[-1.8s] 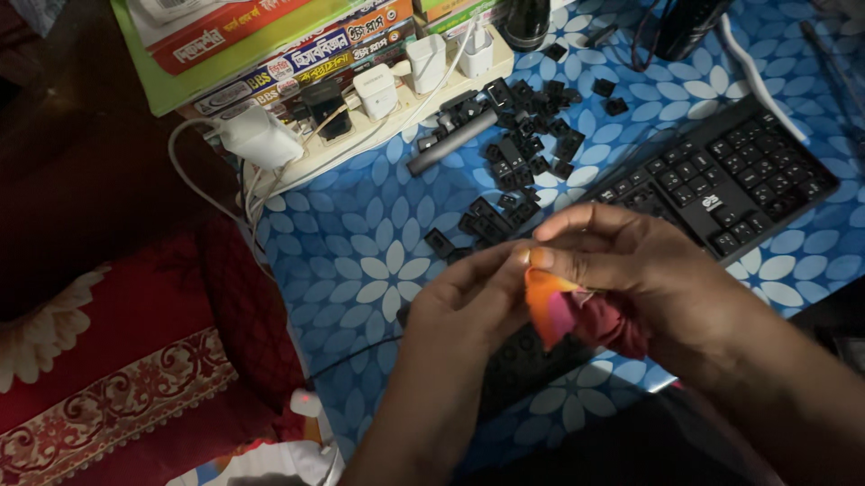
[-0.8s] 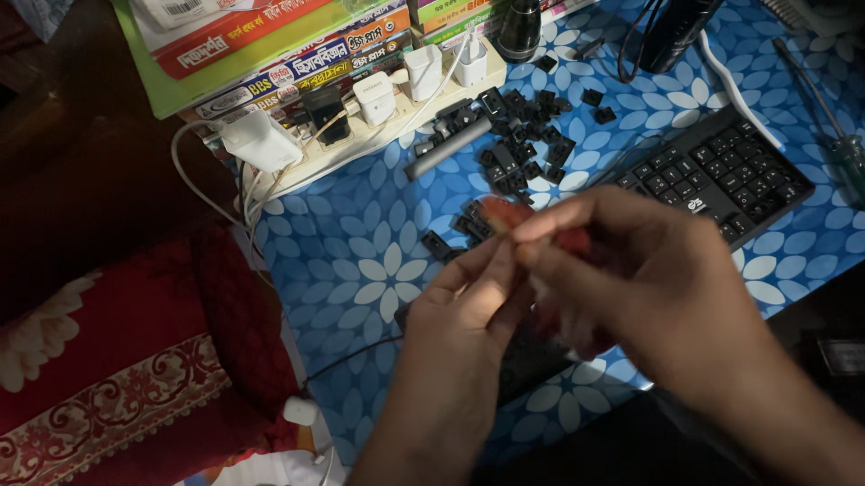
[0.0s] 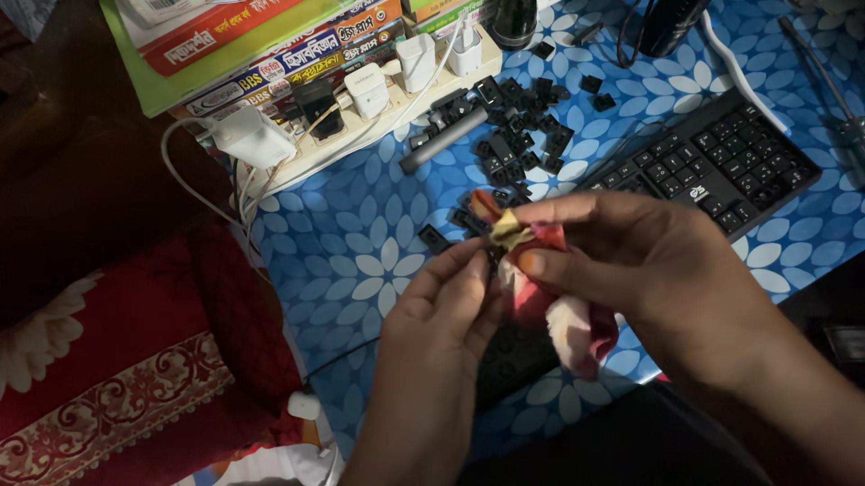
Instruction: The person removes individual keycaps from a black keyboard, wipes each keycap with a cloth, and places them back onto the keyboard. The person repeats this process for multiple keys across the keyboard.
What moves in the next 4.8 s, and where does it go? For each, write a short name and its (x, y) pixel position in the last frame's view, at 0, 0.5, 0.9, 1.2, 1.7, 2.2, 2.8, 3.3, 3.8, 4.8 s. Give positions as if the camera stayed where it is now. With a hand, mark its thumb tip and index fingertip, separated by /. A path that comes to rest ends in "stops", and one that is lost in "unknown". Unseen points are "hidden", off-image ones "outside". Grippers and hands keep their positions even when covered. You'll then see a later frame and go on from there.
red multicolored cloth: (554, 294) (559, 293) (562, 297) (565, 290) (566, 300) (607, 308) (553, 323) (574, 305) (551, 361) hidden
black keycap: (495, 252) (506, 258) (521, 258) (528, 252) (532, 249) (556, 245) (503, 279) (490, 232) (474, 293) (403, 333)
left hand: (472, 266)/(484, 251) (489, 273)/(499, 255) (501, 263)/(503, 253) (532, 265)/(518, 247) (534, 264)/(527, 247) (545, 268)/(538, 243) (508, 298)/(494, 273) (489, 237)/(492, 207) (404, 325)/(401, 328) (411, 334)/(396, 329)
right hand: (547, 257)/(519, 240) (556, 251)/(536, 250) (561, 261)/(547, 266) (570, 258)/(553, 260) (571, 272)/(565, 261) (559, 236)/(558, 271) (537, 297)/(516, 270) (562, 247)/(535, 254) (496, 290)/(496, 291) (426, 345)/(417, 323)

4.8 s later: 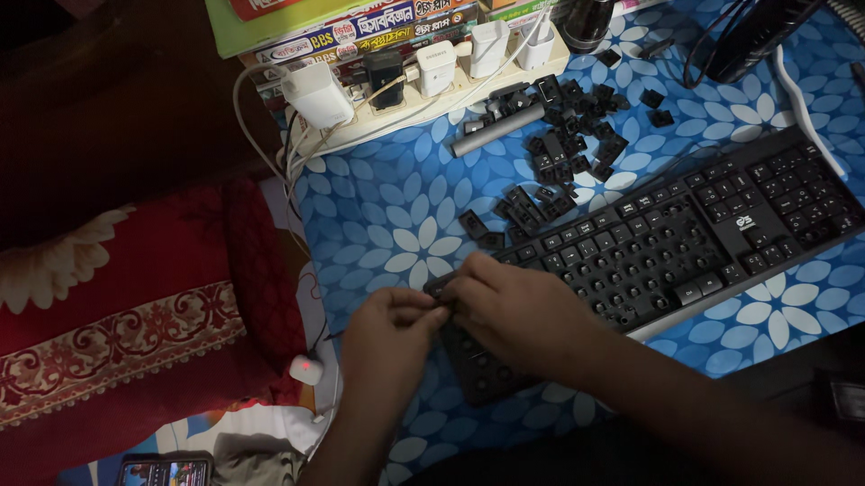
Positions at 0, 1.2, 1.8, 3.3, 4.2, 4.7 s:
red multicolored cloth: hidden hidden hidden hidden (775, 252) (662, 254)
black keycap: (446, 304) (447, 305) (444, 304) (541, 283) stops
black keycap: (661, 117) (661, 117) (661, 117) hidden (649, 239) (629, 232)
left hand: (444, 310)/(427, 303) (441, 307)/(430, 314) (439, 310)/(425, 320) (645, 284)/(624, 289) (638, 228)/(642, 225) (626, 219)/(624, 220)
right hand: (460, 321)/(454, 299) (456, 320)/(455, 297) (452, 318)/(462, 309) (650, 162)/(653, 141) (722, 228)/(720, 166) (684, 260)/(652, 214)

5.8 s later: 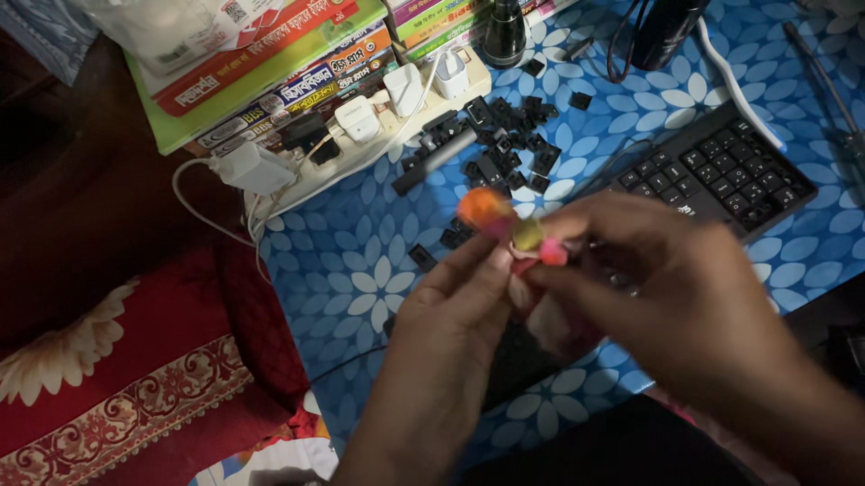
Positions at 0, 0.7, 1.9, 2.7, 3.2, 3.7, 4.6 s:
red multicolored cloth: (538, 267) (589, 316) (596, 287) (565, 287) (565, 306) (631, 294) (616, 329)
black keycap: hidden (536, 277) (504, 248) hidden hidden (504, 310) (580, 269)
left hand: (496, 253)/(508, 231) (534, 297)/(532, 251) (477, 256)/(484, 224) (509, 281)/(525, 273) (501, 293)/(521, 288) (483, 307)/(494, 296) (494, 318)/(495, 315)
right hand: (549, 272)/(537, 244) (571, 275)/(562, 293) (585, 257)/(563, 254) (566, 291)/(550, 242) (575, 303)/(560, 282) (651, 250)/(636, 258) (590, 288)/(585, 263)

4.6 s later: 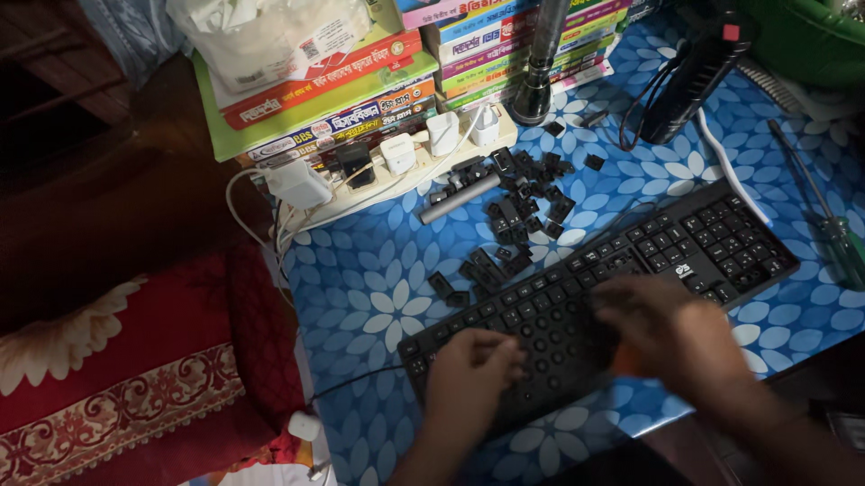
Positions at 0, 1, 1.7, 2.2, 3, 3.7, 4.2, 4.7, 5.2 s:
red multicolored cloth: (627, 358) (654, 316) (654, 316) (653, 315) (661, 311) (786, 331) (725, 233) (629, 251) (614, 360)
black keycap: (595, 300) (621, 276) (624, 277) (624, 275) (626, 275) (627, 276) (627, 276) (627, 276) hidden
black keycap: (593, 162) (593, 162) (593, 162) (593, 162) (593, 162) (593, 162) (593, 162) (599, 186) (548, 283)
left hand: (511, 341)/(510, 339) (505, 347)/(510, 346) (505, 347)/(510, 346) (505, 348)/(510, 346) (506, 351)/(512, 347) (505, 350)/(510, 347) (515, 354)/(520, 355) (510, 353)/(515, 352) (524, 295)/(545, 282)
right hand: (604, 318)/(599, 295) (631, 287)/(623, 269) (637, 288)/(625, 268) (638, 289)/(627, 268) (633, 287)/(621, 264) (644, 288)/(626, 273) (612, 225)/(609, 161) (605, 218)/(597, 187) (557, 293)/(555, 271)

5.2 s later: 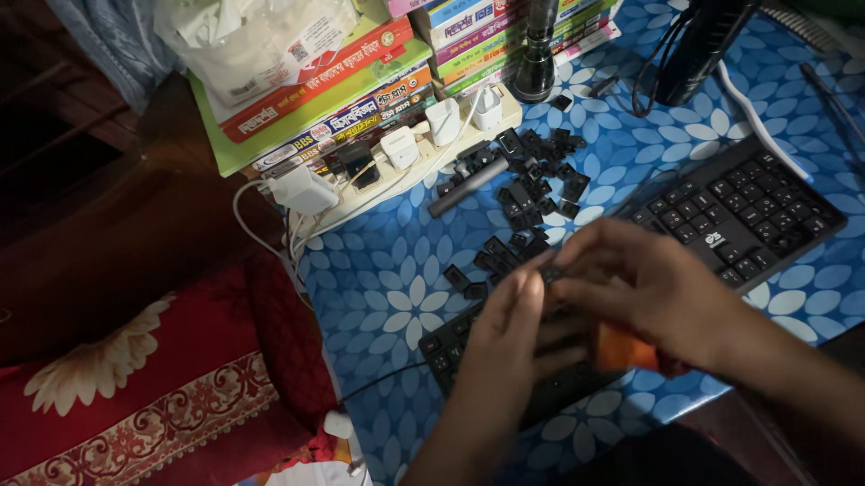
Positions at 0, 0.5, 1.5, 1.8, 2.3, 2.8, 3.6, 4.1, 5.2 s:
red multicolored cloth: (627, 350) (622, 370) (580, 310) (565, 298) (587, 285) (571, 288) (542, 315) (587, 322) (625, 318)
black keycap: (549, 277) (555, 297) hidden hidden (575, 327) (544, 332) (496, 341) (547, 300) (558, 284)
left hand: (528, 290)/(550, 273) (537, 297)/(560, 288) (545, 306)/(559, 306) (520, 292)/(550, 282) (551, 312)/(571, 327) (525, 285)/(545, 301) (489, 318)/(515, 338) (526, 269)/(539, 258) (567, 300)/(547, 262)
right hand: (562, 285)/(561, 261) (561, 310)/(556, 300) (579, 297)/(568, 292) (579, 296)/(568, 287) (584, 309)/(576, 288) (573, 304)/(560, 279) (543, 331)/(537, 304) (580, 292)/(570, 277) (598, 271)/(578, 266)

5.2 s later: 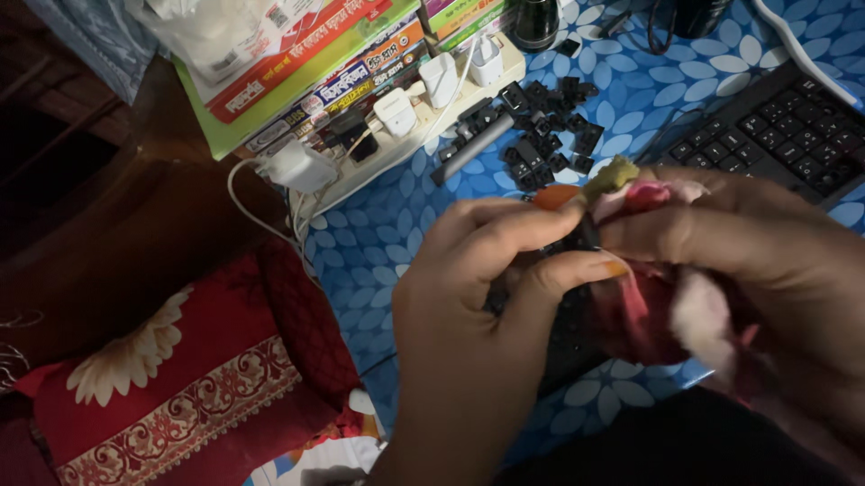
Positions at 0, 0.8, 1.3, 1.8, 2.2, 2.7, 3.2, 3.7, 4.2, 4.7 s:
red multicolored cloth: (655, 277) (705, 274) (691, 246) (652, 258) (664, 265) (626, 224) (613, 212) (627, 200) (645, 205) (640, 323)
black keycap: (581, 238) (625, 216) (598, 179) (598, 222) (587, 226) hidden hidden hidden hidden hidden
left hand: (590, 260)/(566, 218) (621, 247)/(606, 200) (614, 209)/(600, 157) (605, 243)/(588, 197) (595, 248)/(577, 206) (558, 222)/(547, 232) (545, 219)/(554, 223) (568, 220)/(564, 228) (578, 220)/(574, 234) (589, 271)/(587, 273)
right hand: (624, 226)/(600, 223) (662, 209)/(632, 230) (650, 159)/(611, 187) (643, 212)/(626, 206) (631, 220)/(625, 229) (627, 209)/(613, 186) (614, 237)/(593, 183) (608, 216)/(576, 175) (648, 203)/(628, 173) (622, 261)/(624, 275)

